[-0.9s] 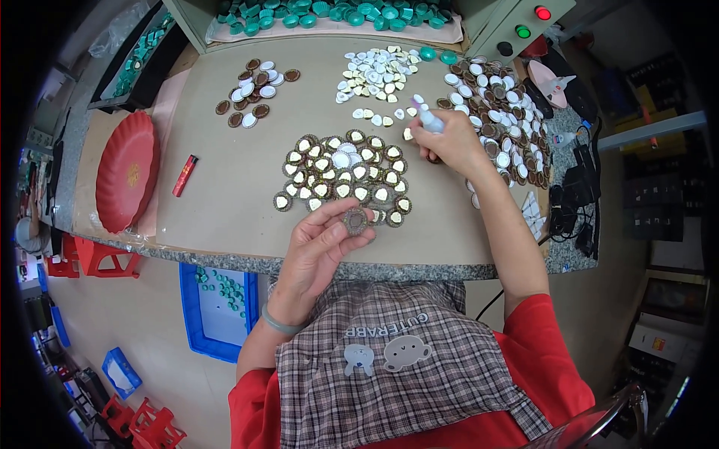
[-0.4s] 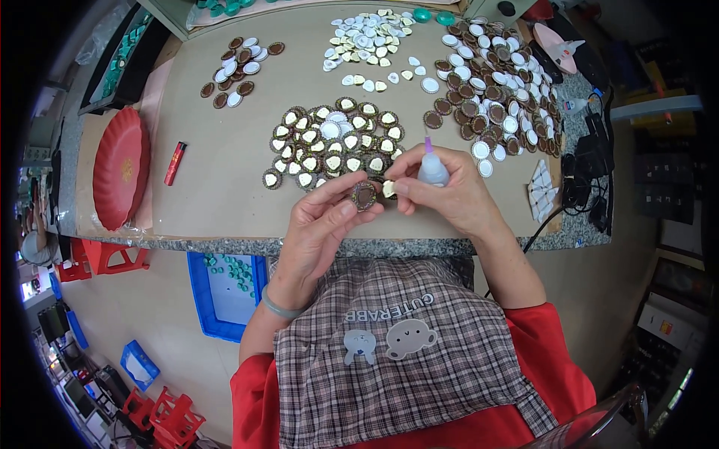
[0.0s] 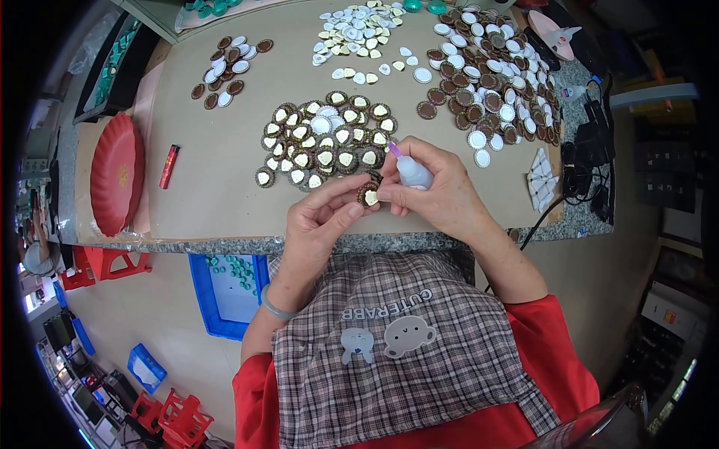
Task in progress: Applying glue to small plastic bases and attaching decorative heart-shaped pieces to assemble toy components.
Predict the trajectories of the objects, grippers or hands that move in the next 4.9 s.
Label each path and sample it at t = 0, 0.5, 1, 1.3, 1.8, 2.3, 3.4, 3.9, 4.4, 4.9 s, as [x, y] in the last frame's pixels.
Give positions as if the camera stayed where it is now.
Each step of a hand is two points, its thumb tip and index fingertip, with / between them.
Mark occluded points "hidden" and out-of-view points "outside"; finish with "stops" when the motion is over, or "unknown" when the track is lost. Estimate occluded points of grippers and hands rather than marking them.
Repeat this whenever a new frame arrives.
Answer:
glue bottle with purple nozzle: [412, 172] [401, 187] [409, 203] [411, 209] [417, 216] [415, 206] [416, 212] [408, 210] [418, 200] [421, 199]
round brown plastic base: [368, 196] [365, 195] [371, 203] [375, 206] [377, 206] [374, 209] [369, 210] [357, 206] [274, 134] hidden
gold heart-shaped piece: [371, 198] [365, 196] [371, 204] [375, 207] [378, 209] [375, 211] [371, 210] [357, 203] [272, 131] hidden
left hand: [361, 207]/[365, 177] [365, 208]/[364, 180] [366, 213]/[367, 188] [369, 215]/[370, 196] [370, 218]/[370, 201] [372, 216]/[370, 205] [361, 208]/[371, 193] [356, 204]/[359, 194] [267, 137]/[266, 120] [225, 107]/[218, 85]
right hand: [381, 192]/[387, 173] [376, 194]/[386, 176] [378, 208]/[386, 194] [381, 208]/[390, 199] [384, 210]/[391, 201] [382, 215]/[390, 207] [383, 219]/[386, 209] [375, 214]/[380, 204] [388, 206]/[390, 198] [391, 204]/[394, 198]

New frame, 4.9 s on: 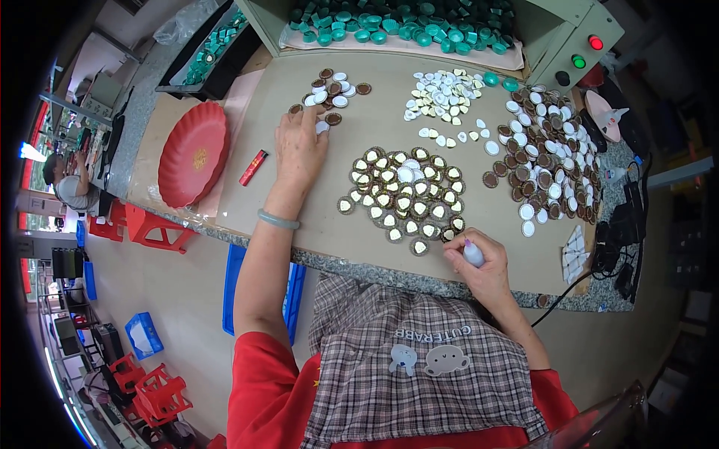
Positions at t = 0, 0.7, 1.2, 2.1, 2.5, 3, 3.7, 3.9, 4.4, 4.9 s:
glue bottle with purple nozzle: [473, 254] [482, 235] [494, 230] [485, 244] [482, 246] [475, 251] [479, 247] [475, 248] [500, 225] [486, 146]
round brown plastic base with white back: [321, 127] [399, 214] [417, 233] [421, 236] [419, 234] [418, 226] [420, 229] [419, 227] [416, 225] [412, 227]
left hand: [321, 133]/[319, 112] [382, 216]/[405, 192] [403, 232]/[426, 215] [408, 235]/[428, 217] [406, 232]/[423, 215] [408, 230]/[420, 207] [406, 232]/[422, 210] [408, 231]/[420, 208] [403, 225]/[420, 204] unknown
right hand: [448, 253]/[451, 248] [475, 241]/[478, 219] [497, 232]/[507, 193] [475, 249]/[500, 210] [472, 253]/[498, 216] [463, 259]/[490, 222] [468, 254]/[494, 219] [464, 255]/[490, 223] [492, 230]/[506, 203] [469, 152]/[475, 147]

